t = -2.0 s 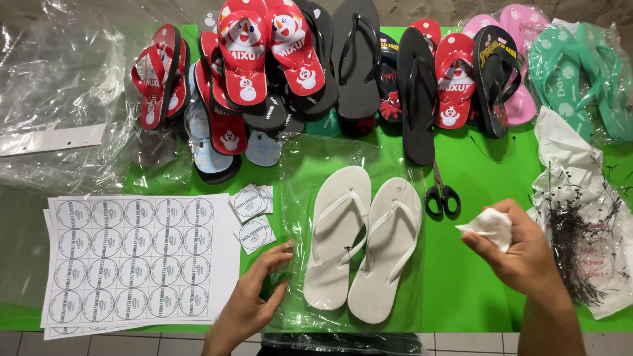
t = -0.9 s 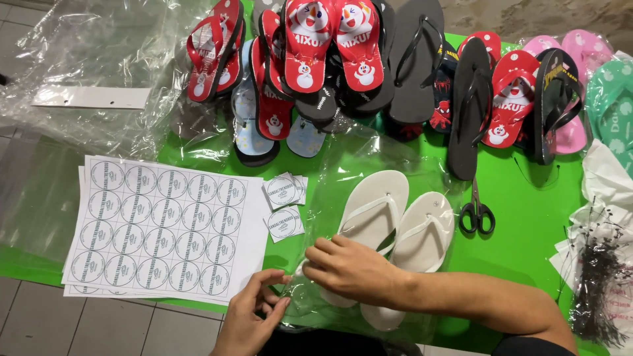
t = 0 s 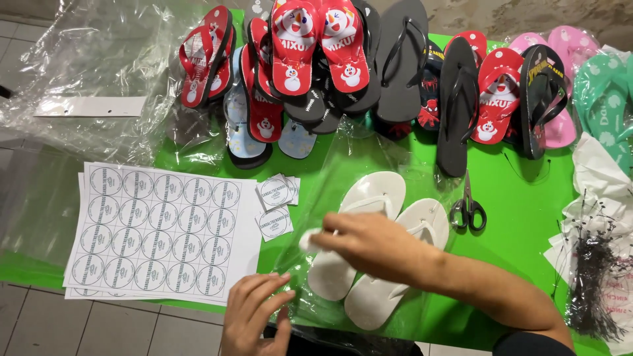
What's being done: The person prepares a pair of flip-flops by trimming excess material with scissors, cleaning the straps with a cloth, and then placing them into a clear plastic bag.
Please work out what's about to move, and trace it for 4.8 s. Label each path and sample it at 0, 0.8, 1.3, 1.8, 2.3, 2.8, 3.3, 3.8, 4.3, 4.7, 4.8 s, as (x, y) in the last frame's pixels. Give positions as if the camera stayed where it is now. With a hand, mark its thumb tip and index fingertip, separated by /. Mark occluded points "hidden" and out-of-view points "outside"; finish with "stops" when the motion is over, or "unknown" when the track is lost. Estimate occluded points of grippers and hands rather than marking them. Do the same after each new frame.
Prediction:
crumpled white wiping cloth: (311, 240) (361, 151) (359, 147) (329, 244) (362, 218) (367, 203) (363, 188) (402, 154) (392, 169) (381, 233) (386, 220)
left hand: (284, 303)/(292, 291) (304, 301)/(300, 285) (302, 304)/(301, 286) (331, 304)/(326, 293) (329, 297)/(322, 292) (329, 305)/(321, 302) (337, 300)/(332, 299) (326, 294)/(331, 285) (325, 294)/(331, 283) (348, 304)/(331, 284) (347, 303)/(331, 284)
right hand: (339, 240)/(318, 235) (375, 162)/(367, 154) (371, 147)/(366, 146) (356, 250)/(336, 240) (372, 223)/(363, 219) (374, 213)/(368, 210) (379, 191)/(373, 187) (416, 159)/(407, 155) (404, 172)/(396, 166) (389, 235)/(379, 230) (396, 228)/(385, 223)

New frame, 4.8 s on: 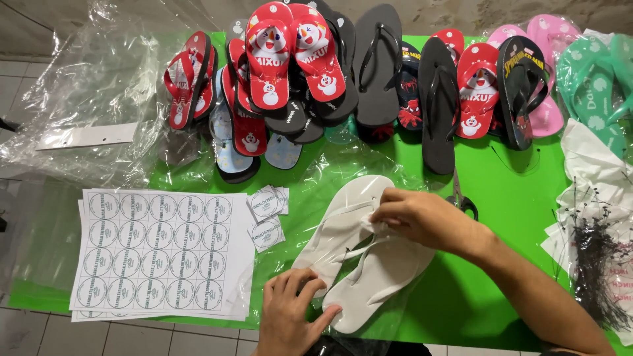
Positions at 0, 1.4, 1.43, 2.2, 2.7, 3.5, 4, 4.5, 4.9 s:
crumpled white wiping cloth: (371, 222) (410, 182) (406, 188) (337, 300) (357, 287) (358, 311) (401, 241) (428, 187) (413, 187)
left hand: (340, 308)/(323, 290) (339, 305)/(322, 287) (339, 305)/(322, 287) (333, 320)/(313, 273) (332, 321)/(321, 278) (344, 314)/(342, 293) (348, 314)/(339, 292) (346, 316)/(337, 295) (343, 319)/(335, 294)
right hand: (380, 229)/(370, 225) (415, 193)/(409, 184) (409, 202)/(404, 193) (361, 308)/(340, 295) (384, 294)/(357, 284) (383, 325)/(362, 319) (407, 251)/(404, 248) (435, 195)/(432, 185) (419, 191)/(416, 188)

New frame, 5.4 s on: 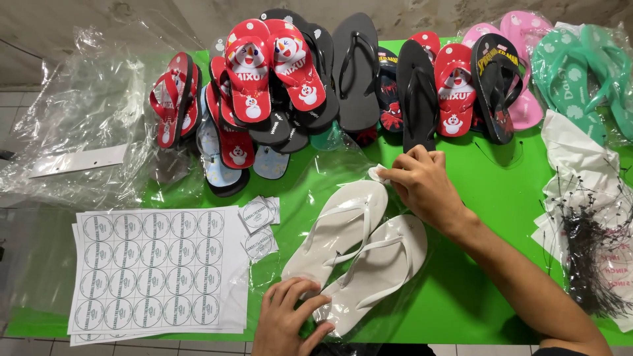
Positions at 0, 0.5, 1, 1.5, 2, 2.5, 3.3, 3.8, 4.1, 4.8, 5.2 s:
white flip-flops in clear plastic bag: (352, 255) (352, 255) (353, 256) (353, 254) (355, 250) (361, 241) stops
crumpled white wiping cloth: (379, 174) (370, 172) (404, 196) (436, 197) (459, 189) (373, 308) (356, 329) (359, 330) (370, 345) (297, 319) (379, 344)
left hand: (337, 324)/(328, 300) (336, 325)/(328, 300) (335, 325)/(327, 303) (335, 324)/(327, 302) (339, 321)/(331, 298) (348, 321)/(339, 290) (346, 320)/(337, 289) (347, 325)/(336, 288) (348, 328)/(336, 290) (278, 295)/(278, 267) (284, 295)/(285, 272)
right hand: (387, 180)/(377, 174) (392, 175)/(370, 175) (416, 206)/(410, 197) (442, 213)/(439, 199) (449, 209)/(447, 194) (374, 313)/(366, 308) (368, 329)/(359, 322) (372, 326)/(369, 318) (378, 343)/(373, 338) (325, 317)/(308, 301) (386, 344)/(388, 338)

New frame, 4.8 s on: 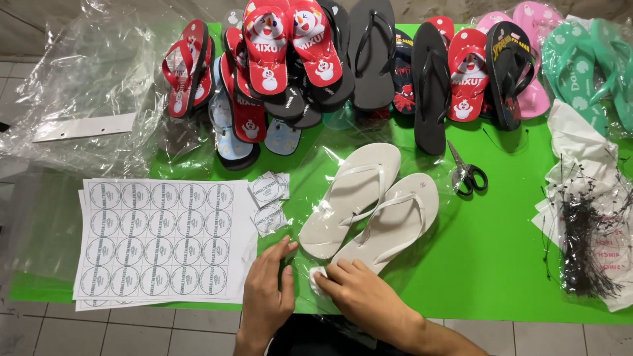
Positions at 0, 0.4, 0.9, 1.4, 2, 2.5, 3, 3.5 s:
white flip-flops in clear plastic bag: (366, 216) (368, 217) (379, 232) (380, 230) (380, 235) (388, 202) stops
crumpled white wiping cloth: (318, 279) (393, 309) (513, 235) (527, 223) stops
small square paper label: (269, 219) (269, 219) (269, 219) (269, 219) (269, 219) (269, 219) (269, 219) (276, 230)
left hand: (288, 267)/(290, 239) (294, 268)/(296, 245) (325, 302)/(330, 288) (299, 252)/(298, 234) (308, 270)/(306, 250) (295, 245)/(293, 230) (286, 243)/(273, 213) (283, 242)/(271, 211)
right hand: (333, 290)/(316, 275) (389, 319)/(391, 314) (510, 240)/(509, 224) (463, 226)/(467, 203) (444, 214)/(456, 184) (439, 164)/(442, 153) (469, 230)/(472, 221) (441, 263)/(443, 253)

